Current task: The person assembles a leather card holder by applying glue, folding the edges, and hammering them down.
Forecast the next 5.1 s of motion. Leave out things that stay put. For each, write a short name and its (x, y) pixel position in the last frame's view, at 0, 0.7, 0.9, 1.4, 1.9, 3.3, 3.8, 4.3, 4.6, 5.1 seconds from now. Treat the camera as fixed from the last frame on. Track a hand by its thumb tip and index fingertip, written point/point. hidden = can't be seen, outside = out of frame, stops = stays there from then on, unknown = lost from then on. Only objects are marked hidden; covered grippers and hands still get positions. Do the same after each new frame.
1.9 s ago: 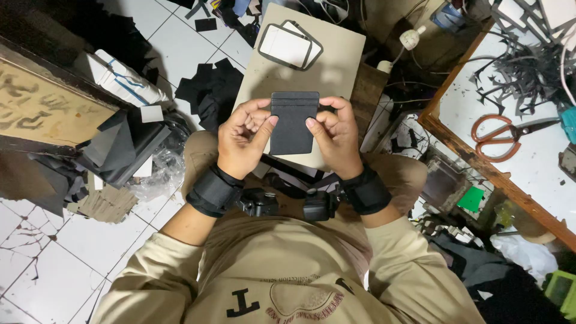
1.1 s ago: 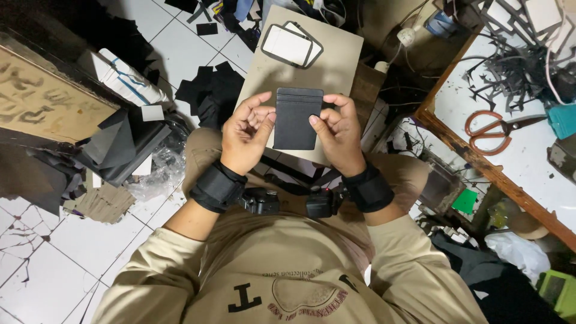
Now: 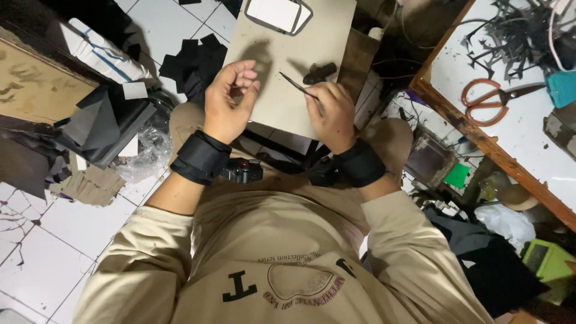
black leather card holder: (298, 86) (273, 101) (275, 100) (276, 101) (276, 101) (271, 100) (269, 100) (270, 99) (272, 102) (273, 107)
left hand: (257, 85)/(253, 63) (272, 123)/(278, 106) (275, 125)/(277, 109) (278, 125)/(278, 111) (277, 126)/(278, 111) (276, 129)/(281, 122) (277, 128)/(280, 119) stops
right hand: (307, 95)/(310, 91) (285, 129)/(286, 118) (287, 128)/(289, 121) (287, 130)/(290, 124) (289, 129)/(292, 128) (285, 123)/(288, 121) (286, 128)/(286, 124) (286, 124)/(286, 121) (284, 130)/(285, 127) (286, 134)/(283, 131)

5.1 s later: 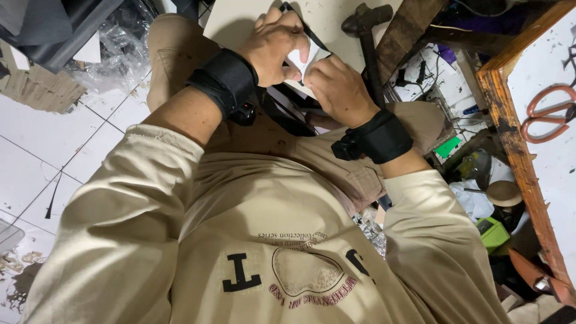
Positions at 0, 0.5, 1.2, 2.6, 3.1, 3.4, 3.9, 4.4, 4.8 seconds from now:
black leather card holder: (301, 45) (303, 44) (304, 46) (298, 38) (297, 39) (299, 35) (295, 56) (354, 45) (356, 54)
hammer: (370, 50) (370, 50) (370, 50) (325, 87) (318, 85) (321, 78) (365, 30) (370, 33) (375, 37)
left hand: (296, 78)/(302, 59) (300, 82)/(303, 58) (303, 83)/(306, 54) (288, 67)/(297, 54) (286, 66)/(296, 57) (286, 63)/(297, 55) (279, 77)/(298, 71) (332, 35)/(331, 13) (337, 46)/outside
right hand: (311, 87)/(309, 83) (310, 81)/(312, 76) (314, 79)/(314, 78) (316, 97)/(326, 81) (313, 94)/(328, 83) (316, 88)/(328, 77) (361, 45)/(373, 22) (377, 57)/(368, 63) (377, 58)/(371, 71)

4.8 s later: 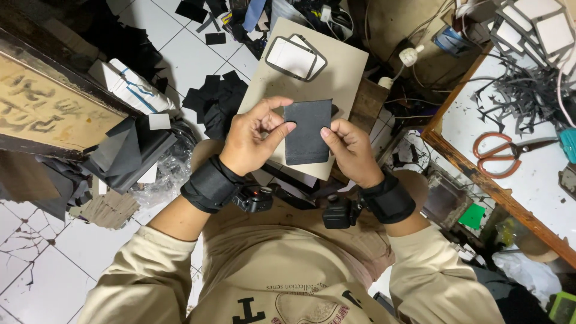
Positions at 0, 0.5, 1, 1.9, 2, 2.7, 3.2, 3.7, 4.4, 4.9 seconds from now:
black leather card holder: (308, 131) (292, 123) (290, 126) stops
left hand: (292, 128)/(290, 103) (286, 134)/(289, 130) (287, 153)/(290, 144) (288, 153)/(288, 150) (288, 153)/(288, 150) (289, 158)/(295, 153) (290, 158)/(292, 152) (287, 158)/(290, 153) (287, 157)/(288, 151) (282, 155)/(283, 137)
right hand: (324, 132)/(325, 141) (306, 140)/(307, 132) (294, 158)/(295, 151) (297, 157)/(299, 156) (296, 158)/(300, 156) (297, 157)/(299, 154) (296, 153)/(300, 151) (293, 158)/(295, 153) (293, 156)/(297, 155) (293, 159)/(292, 154)

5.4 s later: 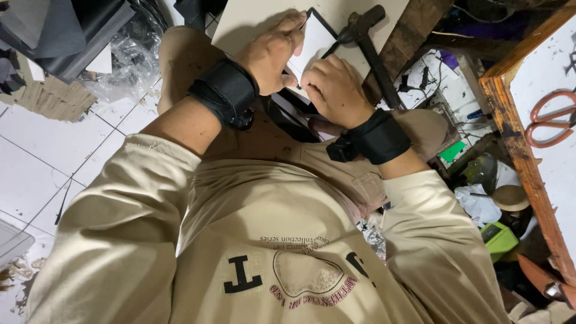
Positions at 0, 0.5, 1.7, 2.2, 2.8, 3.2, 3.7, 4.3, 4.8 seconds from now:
black leather card holder: (308, 46) (308, 43) (317, 42) (306, 44) (302, 41) (305, 42) (310, 69) (308, 59) (311, 55)
hammer: (373, 55) (373, 55) (373, 55) (373, 55) (315, 100) (317, 101) (388, 83) (378, 45) (362, 46)
left hand: (291, 77)/(292, 51) (296, 81)/(290, 56) (297, 82)/(292, 58) (290, 78)/(283, 58) (279, 65)/(280, 55) (279, 64)/(283, 54) (283, 77)/(291, 66) (297, 79)/(308, 38) (297, 76)/(309, 38)
right hand: (308, 88)/(308, 86) (307, 88)/(306, 77) (306, 81)/(310, 63) (349, 56)/(370, 34) (313, 102)/(322, 87) (312, 103)/(324, 88) (366, 80)/(379, 76) (366, 52)/(371, 27) (350, 57)/(361, 31)

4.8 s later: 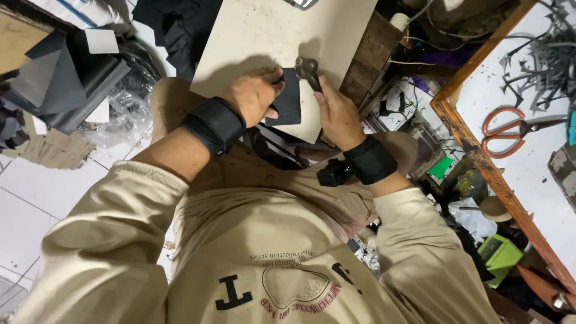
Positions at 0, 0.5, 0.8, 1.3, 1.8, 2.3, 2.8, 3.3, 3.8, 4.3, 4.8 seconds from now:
black leather card holder: (284, 96) (283, 93) (283, 89) (275, 86) (277, 86) (275, 84) (278, 82) (272, 101) (276, 97) (282, 84) (283, 85)
hammer: (315, 84) (317, 110) (316, 121) (333, 96) (317, 74) (313, 87) (312, 115) (325, 95) (319, 100) (311, 105) (311, 118)
left hand: (273, 115)/(280, 83) (272, 109)/(282, 75) (272, 109)/(281, 80) (277, 109)/(277, 56) (273, 104)/(280, 71) (273, 103)/(278, 70) (272, 100)/(280, 67) (275, 96)/(258, 100) (260, 125)/(275, 91) (279, 119)/(276, 80) (270, 87)/(272, 83)
right hand: (315, 95)/(322, 74) (320, 118)/(320, 97) (319, 123)/(317, 102) (334, 104)/(339, 81) (320, 83)/(325, 63) (318, 95)/(321, 76) (315, 118)/(316, 97) (323, 99)/(325, 81) (319, 103)/(323, 85) (316, 109)/(319, 91) (316, 121)/(320, 106)

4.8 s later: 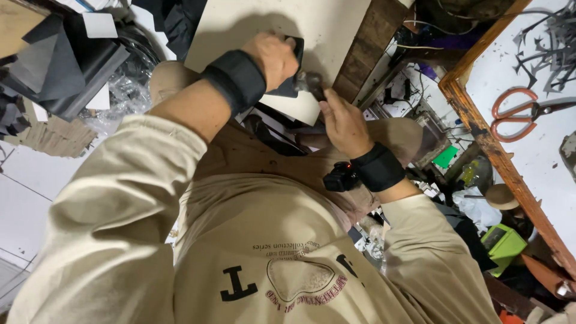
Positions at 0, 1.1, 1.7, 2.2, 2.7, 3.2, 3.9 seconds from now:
black leather card holder: (287, 68) (280, 66) (282, 65) (276, 72) (179, 2) hidden hidden
hammer: (319, 94) (325, 79) (308, 100) (306, 94) (340, 84) (342, 87) (333, 94)
left hand: (274, 70)/(276, 66) (272, 75)/(280, 43) (269, 77)/(280, 43) (264, 83)/(274, 39) (158, 1)/(151, 6) outside outside
right hand: (322, 105)/(326, 89) (325, 90)/(331, 74) (312, 108)/(311, 89) (311, 103)/(315, 86) (339, 92)/(343, 74) (340, 94)/(346, 77) (329, 101)/(331, 82)

